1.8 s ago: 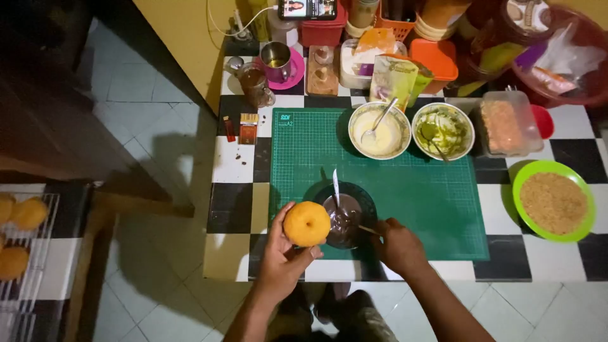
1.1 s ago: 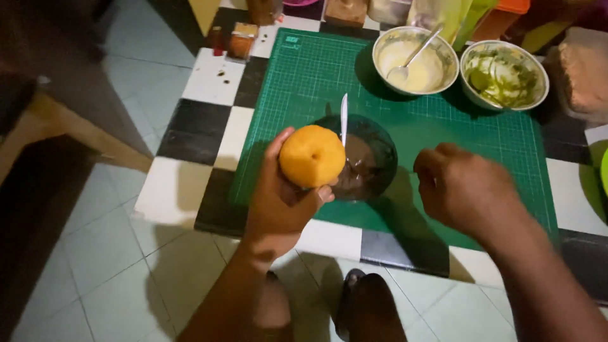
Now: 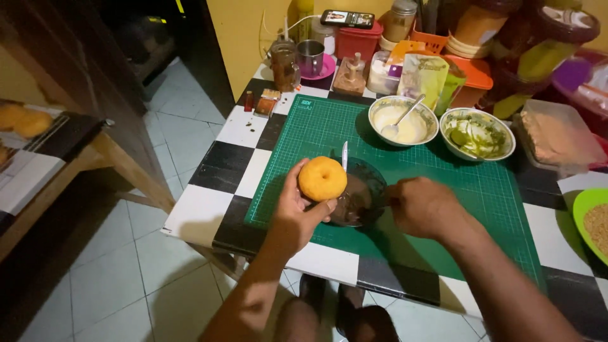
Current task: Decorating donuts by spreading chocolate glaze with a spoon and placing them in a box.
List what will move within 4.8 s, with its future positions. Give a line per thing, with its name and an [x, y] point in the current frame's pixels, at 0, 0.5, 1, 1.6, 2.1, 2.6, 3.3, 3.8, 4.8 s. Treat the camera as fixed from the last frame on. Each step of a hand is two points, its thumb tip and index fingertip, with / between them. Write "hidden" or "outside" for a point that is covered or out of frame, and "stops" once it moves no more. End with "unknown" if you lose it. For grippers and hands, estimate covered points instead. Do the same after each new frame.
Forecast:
round donut: [322, 179] [317, 169] [322, 174] [343, 180] [339, 179] [341, 182] [341, 180] [335, 177] [336, 171]
chocolate-coated metal spoon: [377, 205] [373, 213] [399, 182] [381, 167] [385, 175] [368, 190] [367, 178] [378, 173] [363, 182]
left hand: [333, 205]/[303, 160] [328, 193]/[296, 152] [336, 197]/[304, 156] [356, 206]/[331, 161] [352, 202]/[329, 160] [351, 207]/[329, 164] [351, 206]/[330, 159] [347, 201]/[321, 156] [349, 196]/[312, 157]
right hand: [390, 201]/[389, 207] [387, 208]/[381, 209] [421, 183]/[418, 190] [406, 175]/[396, 170] [411, 188]/[401, 182] [395, 202]/[388, 201] [390, 187]/[383, 186] [400, 193]/[394, 185] [387, 203]/[378, 198]

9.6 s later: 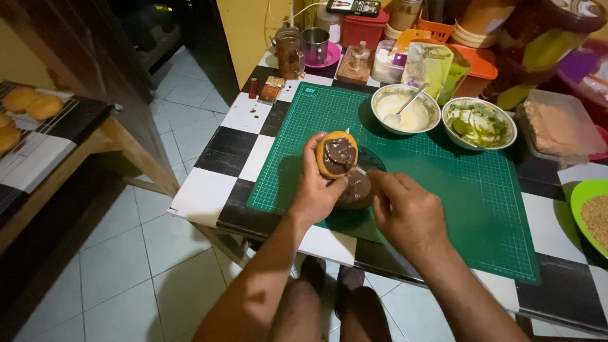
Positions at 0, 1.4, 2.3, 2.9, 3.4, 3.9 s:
right hand: [377, 190]/[376, 189] [380, 192]/[380, 192] [386, 190]/[383, 189] [387, 191]/[383, 192] [392, 187]/[389, 191] [395, 187]/[386, 188]

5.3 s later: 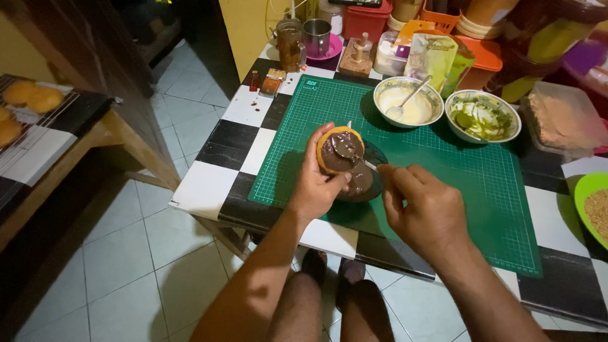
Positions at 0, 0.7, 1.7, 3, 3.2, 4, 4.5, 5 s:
chocolate-coated metal spoon: [367, 163] [369, 163] [367, 164] [374, 162] [372, 163] [374, 174] stops
right hand: [392, 183]/[388, 185] [393, 186]/[393, 189] [393, 188]/[390, 189] [399, 184]/[395, 186] [396, 185]/[390, 182] [398, 195]/[396, 204] [402, 198]/[401, 205] [404, 192]/[392, 195]

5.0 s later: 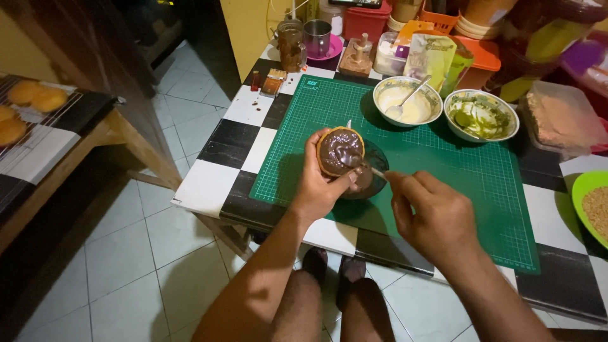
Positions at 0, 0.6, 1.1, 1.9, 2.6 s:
round donut: [340, 152] [344, 150] [345, 153] [347, 155] [329, 168]
chocolate-coated metal spoon: [373, 171] [372, 174] [382, 164] [380, 165] [398, 163]
left hand: [355, 177]/[327, 129] [359, 175]/[330, 128] [362, 175]/[334, 130] [359, 180]/[334, 134] [345, 197]/[316, 145]
right hand: [401, 189]/[390, 191] [396, 194]/[394, 200] [411, 185]/[401, 187] [409, 185]/[406, 195] [417, 182]/[408, 171]

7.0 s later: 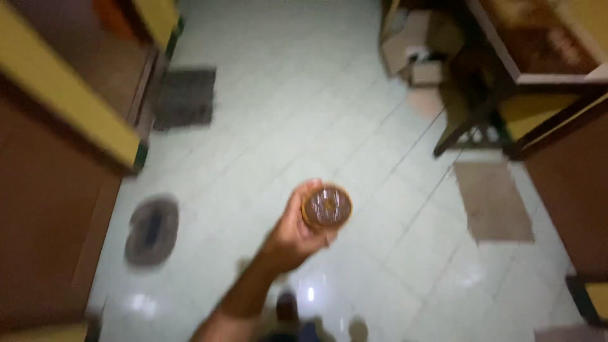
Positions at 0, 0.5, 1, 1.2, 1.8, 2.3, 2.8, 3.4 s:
round donut: [327, 206] [396, 77] [438, 6] outside outside outside outside [518, 10]
left hand: [332, 236]/[316, 185] [398, 95]/[391, 64] [440, 17]/outside [445, 0]/outside outside outside outside outside

